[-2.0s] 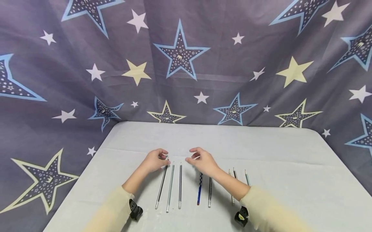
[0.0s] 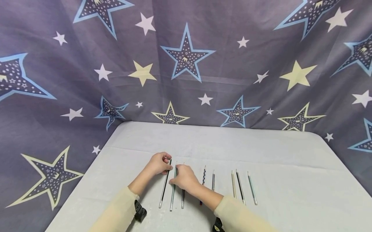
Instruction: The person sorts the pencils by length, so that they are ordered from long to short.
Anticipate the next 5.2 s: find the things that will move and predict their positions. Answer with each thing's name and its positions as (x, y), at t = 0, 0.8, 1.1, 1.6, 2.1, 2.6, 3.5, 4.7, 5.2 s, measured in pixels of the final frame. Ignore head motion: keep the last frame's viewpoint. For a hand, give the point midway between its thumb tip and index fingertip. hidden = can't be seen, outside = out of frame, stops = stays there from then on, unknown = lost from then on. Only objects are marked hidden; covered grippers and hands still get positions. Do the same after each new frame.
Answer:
black and silver striped pencil: (166, 182) (164, 182) (162, 181) (165, 178) (169, 168) (170, 153) (165, 154) stops
teal green pencil: (174, 187) (176, 185) (176, 185) (180, 183) (185, 179) (190, 179) (194, 178) (189, 159) (183, 154)
left hand: (168, 163) (165, 162) (164, 159) (167, 155) (172, 146) (171, 133) (167, 137) (164, 145) (164, 145)
right hand: (169, 174) (172, 173) (170, 172) (174, 168) (180, 164) (184, 165) (188, 165) (185, 147) (179, 143)

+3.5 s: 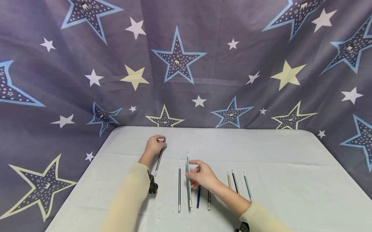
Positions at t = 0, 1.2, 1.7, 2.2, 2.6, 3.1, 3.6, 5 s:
teal green pencil: (189, 181) (185, 161) (178, 157) (174, 156) (171, 156) (169, 159) (167, 160) (166, 162)
left hand: (162, 140) (160, 148) stops
right hand: (183, 167) (180, 150) (174, 146) (171, 146) (168, 146) (166, 148) (164, 149) (164, 151)

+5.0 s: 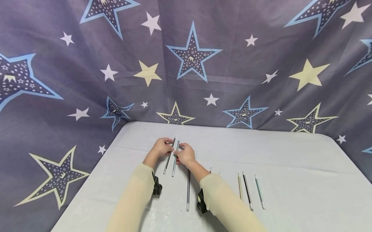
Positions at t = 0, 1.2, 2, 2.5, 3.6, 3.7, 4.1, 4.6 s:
left hand: (170, 145) (170, 145) (171, 143) (179, 152) (187, 169) stops
right hand: (173, 148) (174, 147) (187, 151) (200, 159) (206, 172) (206, 173) stops

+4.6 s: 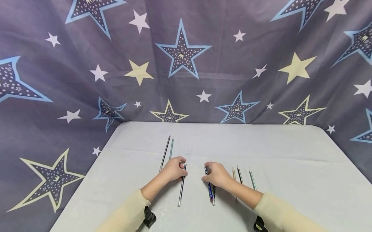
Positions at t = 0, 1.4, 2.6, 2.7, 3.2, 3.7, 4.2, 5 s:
dark navy striped pencil: (183, 184) (184, 178) (193, 171) (193, 170) (194, 169) (192, 167) (190, 166) (183, 158)
blue patterned pencil: (209, 182) (210, 176) (213, 170) stops
left hand: (183, 167) (184, 160) (191, 153) (191, 152) (192, 150) (190, 149) (188, 148) (182, 142)
right hand: (199, 171) (201, 162) (206, 157) stops

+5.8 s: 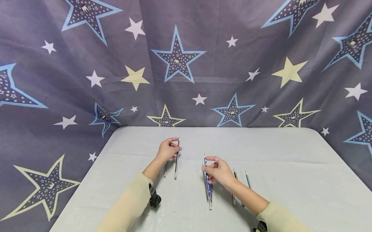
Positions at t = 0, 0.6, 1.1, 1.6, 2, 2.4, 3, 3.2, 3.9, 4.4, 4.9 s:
blue patterned pencil: (207, 175) (207, 176) (205, 176) (204, 176) (202, 169) (200, 166) (197, 163) (197, 162) (192, 160) (190, 160) (187, 160)
right hand: (200, 162) (199, 163) (197, 164) (197, 163) (195, 157) (193, 154) (191, 151) (191, 151) (187, 149) (185, 149) (182, 149)

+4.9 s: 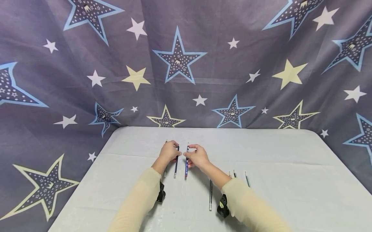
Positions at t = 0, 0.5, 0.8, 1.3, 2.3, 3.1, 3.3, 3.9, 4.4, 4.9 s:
left hand: (176, 150) (176, 150) (176, 150) (176, 149) (176, 150) (176, 149) (177, 147) (187, 149) (198, 157) (205, 167)
right hand: (182, 150) (182, 151) (181, 151) (181, 153) (180, 153) (180, 153) (182, 152) (195, 153) (209, 160) (222, 167)

